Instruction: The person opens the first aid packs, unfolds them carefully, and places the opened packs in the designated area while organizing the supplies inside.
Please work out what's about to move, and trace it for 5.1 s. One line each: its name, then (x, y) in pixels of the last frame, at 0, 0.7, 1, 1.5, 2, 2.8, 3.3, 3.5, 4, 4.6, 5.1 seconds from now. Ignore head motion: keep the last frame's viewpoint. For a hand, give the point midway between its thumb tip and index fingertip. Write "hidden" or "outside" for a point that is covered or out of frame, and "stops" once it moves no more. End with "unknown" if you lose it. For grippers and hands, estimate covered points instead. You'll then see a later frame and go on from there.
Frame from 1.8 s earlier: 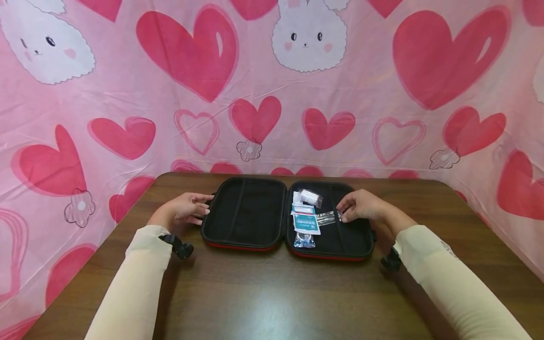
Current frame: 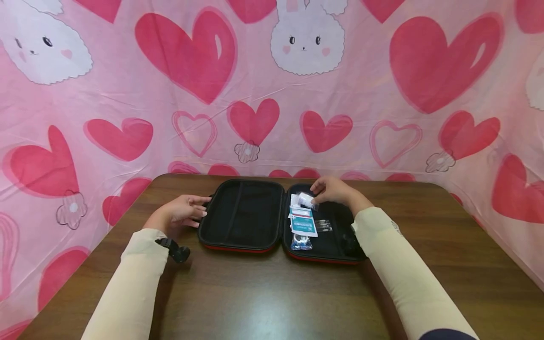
wrapped white gauze roll: (307, 200) (311, 198) (318, 196) (330, 201) (346, 202) (337, 204) (327, 205) (328, 205) (324, 206) stops
right hand: (312, 197) (318, 200) (324, 198) (336, 203) (354, 204) (343, 205) (335, 202) stops

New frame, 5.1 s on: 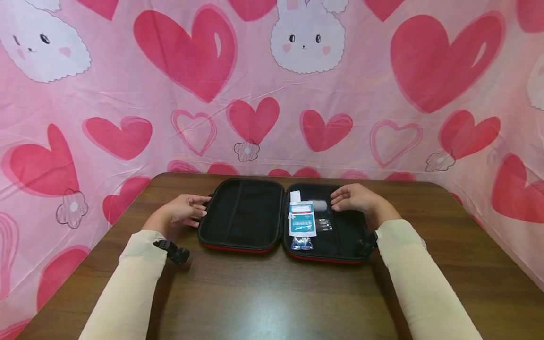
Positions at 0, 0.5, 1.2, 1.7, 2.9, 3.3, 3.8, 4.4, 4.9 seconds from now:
left hand: (207, 207) (208, 211) (207, 214) (217, 210) (289, 209) (300, 207) (304, 211) (301, 208) (294, 202)
right hand: (334, 203) (345, 202) (364, 209) (367, 215) (368, 224) stops

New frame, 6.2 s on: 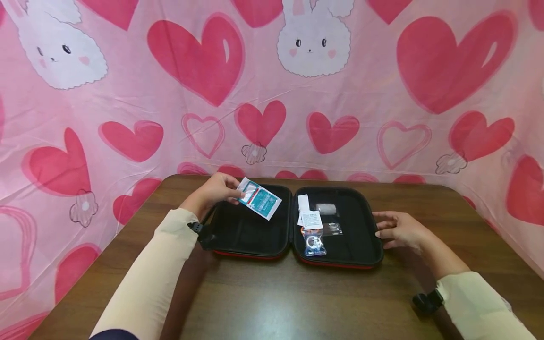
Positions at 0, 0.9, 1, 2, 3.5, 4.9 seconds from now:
teal and white packet: (258, 198) (220, 197) (218, 199) (235, 211) (257, 220) (260, 219)
left hand: (244, 195) (205, 196) (203, 197) (223, 208) (242, 217) (264, 208)

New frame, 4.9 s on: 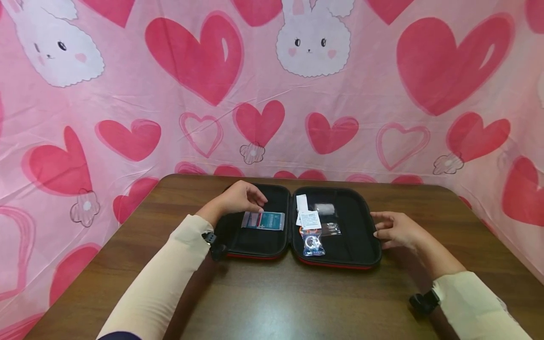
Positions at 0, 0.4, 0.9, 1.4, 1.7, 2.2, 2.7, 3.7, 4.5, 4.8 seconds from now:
tape roll in blue wrapper: (313, 245) (313, 245) (313, 245) (314, 244) (313, 246) (312, 242) (299, 231) (260, 221) (231, 212) (225, 221)
left hand: (263, 208) (285, 215) (309, 231) (316, 243) (317, 245) (317, 242) (304, 232) (262, 218) (232, 210) (226, 219)

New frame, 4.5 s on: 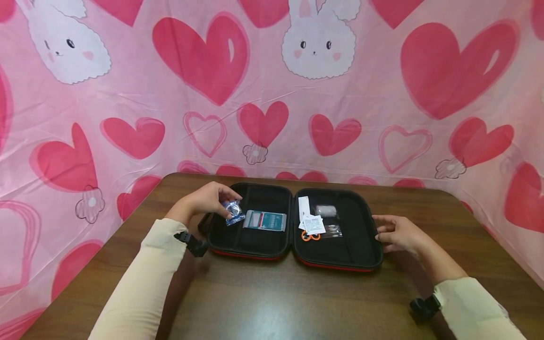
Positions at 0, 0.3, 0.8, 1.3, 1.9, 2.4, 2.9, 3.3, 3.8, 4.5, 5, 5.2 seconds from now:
tape roll in blue wrapper: (234, 212) (227, 220) (231, 227) (239, 234) (240, 238) (250, 238) (260, 240) stops
left hand: (235, 209) (229, 218) (232, 227) (238, 234) (234, 229) (238, 232) (243, 232) (239, 231) (248, 215) (282, 213) (302, 215) (307, 218)

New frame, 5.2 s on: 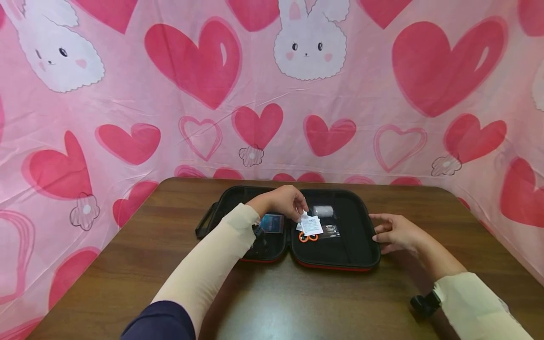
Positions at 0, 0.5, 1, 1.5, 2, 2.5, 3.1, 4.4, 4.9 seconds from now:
small white wipe sachet: (312, 226) (311, 225) (310, 219) (300, 214) (283, 210) (265, 202) (243, 198) (231, 203) (237, 203)
left hand: (304, 219) (308, 226) (304, 222) (295, 216) (277, 213) (259, 207) (236, 198) (224, 202) (231, 202)

